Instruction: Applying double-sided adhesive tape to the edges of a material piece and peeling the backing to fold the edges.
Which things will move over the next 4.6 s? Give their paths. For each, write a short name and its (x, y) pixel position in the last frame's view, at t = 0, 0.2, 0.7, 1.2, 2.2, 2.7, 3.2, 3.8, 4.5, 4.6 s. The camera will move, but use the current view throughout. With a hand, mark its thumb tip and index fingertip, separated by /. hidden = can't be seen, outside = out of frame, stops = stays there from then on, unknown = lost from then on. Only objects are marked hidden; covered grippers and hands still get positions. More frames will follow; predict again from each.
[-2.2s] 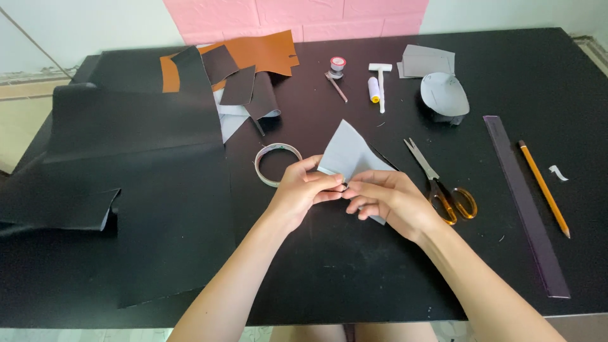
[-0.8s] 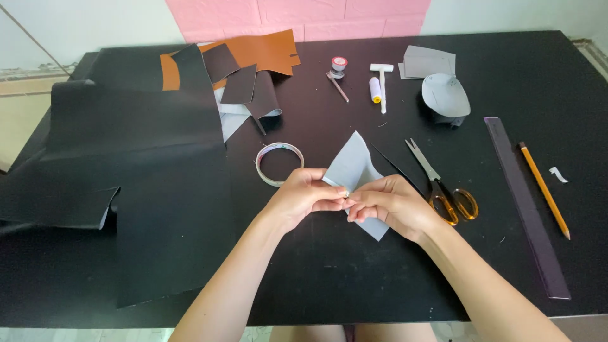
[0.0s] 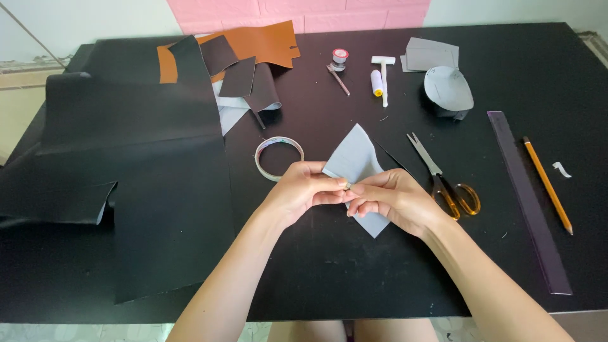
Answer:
black faux leather rectangle with grey backing: (361, 171) (361, 173) (360, 174) (360, 173) (359, 168) (359, 197) (375, 211) (378, 210) (381, 218) (369, 222)
white tape backing strip: (333, 175) (333, 175) (334, 177) (334, 176) (339, 164) (340, 167) (357, 163) (525, 136) (532, 172) (532, 172)
left hand: (349, 183)/(350, 170) (350, 184)/(351, 170) (348, 187)/(349, 176) (349, 185)/(349, 174) (347, 166)/(346, 161) (344, 168)/(344, 162) (348, 194)/(354, 171) (343, 200)/(356, 169) (372, 185)/(363, 164) (361, 187)/(365, 157)
right hand: (352, 190)/(345, 195) (354, 189)/(347, 194) (352, 192)/(345, 197) (353, 192)/(345, 196) (355, 177)/(346, 177) (355, 180)/(346, 179) (370, 173)/(360, 169) (534, 144)/(530, 144) (413, 204)/(414, 179) (408, 211)/(406, 179)

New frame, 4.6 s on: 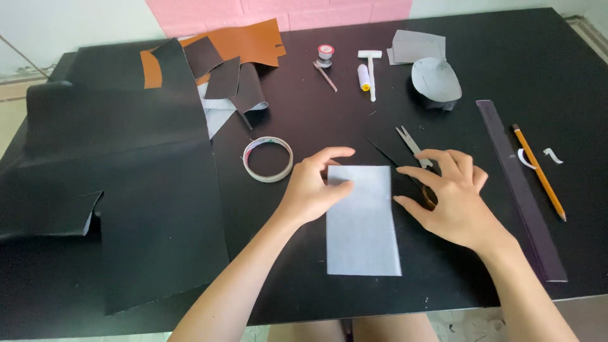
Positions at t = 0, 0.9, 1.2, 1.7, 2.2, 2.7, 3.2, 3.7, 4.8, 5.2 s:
black faux leather rectangle with grey backing: (362, 219) (365, 236) (365, 237) (365, 239) (366, 241) (362, 231) (362, 233) (363, 236) (369, 244) (369, 244)
left hand: (352, 184)/(355, 153) (351, 201)/(368, 199) (354, 207)/(379, 190) (360, 212)/(381, 193) (361, 214)/(385, 192) (317, 166)/(336, 157) (333, 190)/(333, 189) (339, 196)/(340, 181) (369, 234)/(380, 227) (370, 236)/(379, 230)
right hand: (401, 205)/(398, 174) (384, 218)/(383, 188) (387, 219)/(390, 199) (386, 218)/(388, 200) (386, 218)/(388, 203) (385, 217)/(389, 202) (386, 218)/(389, 202) (386, 218)/(388, 204) (386, 261)/(387, 209) (385, 263)/(390, 211)

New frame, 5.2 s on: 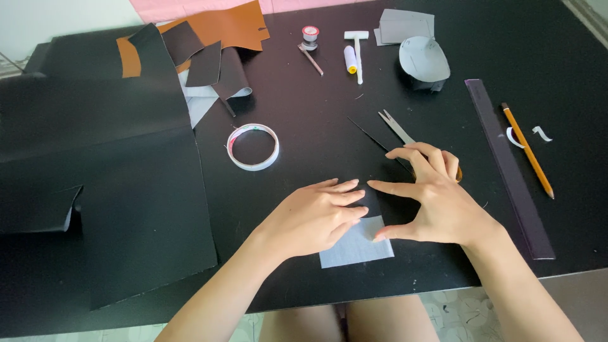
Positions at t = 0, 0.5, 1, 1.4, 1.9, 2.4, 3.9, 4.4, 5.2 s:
black faux leather rectangle with grey backing: (357, 228) (357, 230) (356, 237) (343, 224) (330, 225) (330, 228) (337, 221) (338, 204) (335, 214)
left hand: (357, 219)/(367, 214) (354, 220)/(362, 215) (369, 227)/(373, 205) (300, 175)/(309, 170) (306, 180)/(313, 173) (309, 184)/(312, 189) (318, 184)/(316, 186) (319, 193)/(316, 173) (325, 179)/(327, 172)
right hand: (375, 246)/(378, 194) (376, 236)/(368, 202) (383, 238)/(377, 217) (375, 210)/(339, 179) (328, 228)/(327, 184) (308, 247)/(316, 187) (319, 272)/(300, 244) (343, 171)/(338, 170) (326, 167)/(320, 178)

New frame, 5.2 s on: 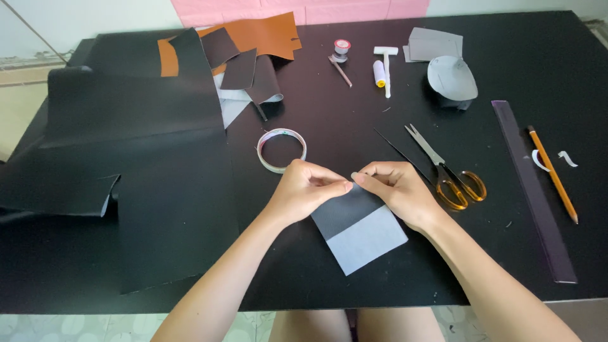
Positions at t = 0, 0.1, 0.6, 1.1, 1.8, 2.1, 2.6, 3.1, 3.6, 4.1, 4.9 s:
black faux leather rectangle with grey backing: (359, 222) (363, 220) (395, 190) (368, 188) (356, 187) (345, 188) (344, 194) (354, 174) (342, 173) (347, 180) (357, 178)
left hand: (351, 187)/(353, 180) (348, 187)/(352, 181) (326, 168)/(331, 161) (345, 191)/(353, 156) (343, 184)/(327, 119) (330, 180)/(331, 114) (337, 167)/(337, 157) (340, 166)/(340, 158) (326, 156)/(328, 150) (358, 163)/(353, 186) (356, 171)/(358, 182)
right hand: (353, 175)/(346, 185) (358, 171)/(351, 178) (418, 148)/(411, 151) (376, 168)/(373, 144) (371, 180)/(357, 166) (375, 177)/(358, 164) (350, 206)/(345, 188) (357, 188)/(354, 173) (371, 174)/(357, 168) (354, 176)/(364, 144) (378, 158)/(354, 159)

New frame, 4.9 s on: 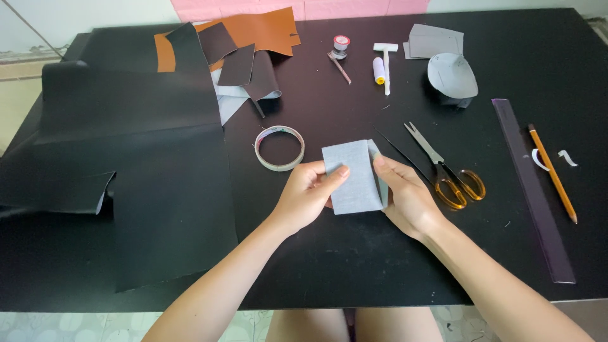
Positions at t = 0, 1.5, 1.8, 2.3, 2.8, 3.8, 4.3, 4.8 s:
black faux leather rectangle with grey backing: (354, 177) (353, 159) (354, 197) (343, 211) (345, 222) (344, 228) (349, 213) (364, 207)
left hand: (353, 169)/(355, 180) (318, 150)/(317, 145) (325, 171)/(330, 163) (339, 182)/(336, 172) (348, 179)/(359, 167) (356, 182)/(356, 176) (352, 170)/(350, 165) (344, 172)/(342, 154)
right hand: (376, 157)/(352, 157) (406, 140)/(388, 131) (382, 153)/(372, 149) (361, 179)/(355, 169) (362, 184)/(355, 183) (357, 188)/(346, 186) (370, 179)/(354, 149) (364, 179)/(356, 158)

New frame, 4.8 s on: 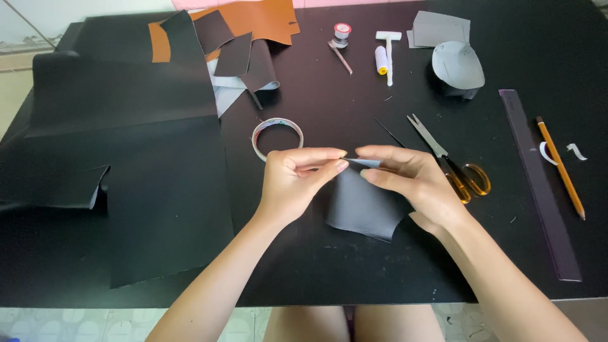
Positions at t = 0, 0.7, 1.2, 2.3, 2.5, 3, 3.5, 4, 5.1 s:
black faux leather rectangle with grey backing: (365, 202) (357, 211) (355, 214) (355, 164) (355, 170) (363, 140) (355, 135) (351, 140) (357, 136)
left hand: (344, 166)/(343, 147) (343, 165)/(341, 150) (339, 166)/(340, 151) (336, 165)/(350, 159) (330, 166)/(358, 175) (310, 140)/(303, 115) (352, 166)/(338, 136) (353, 168)/(326, 118) (334, 145)/(343, 146)
right hand: (365, 174)/(357, 152) (369, 180)/(359, 165) (367, 185)/(355, 175) (384, 168)/(378, 152) (395, 146)/(361, 148) (388, 151)/(376, 142) (372, 156)/(363, 143) (358, 164)/(354, 150) (363, 159)/(361, 147)

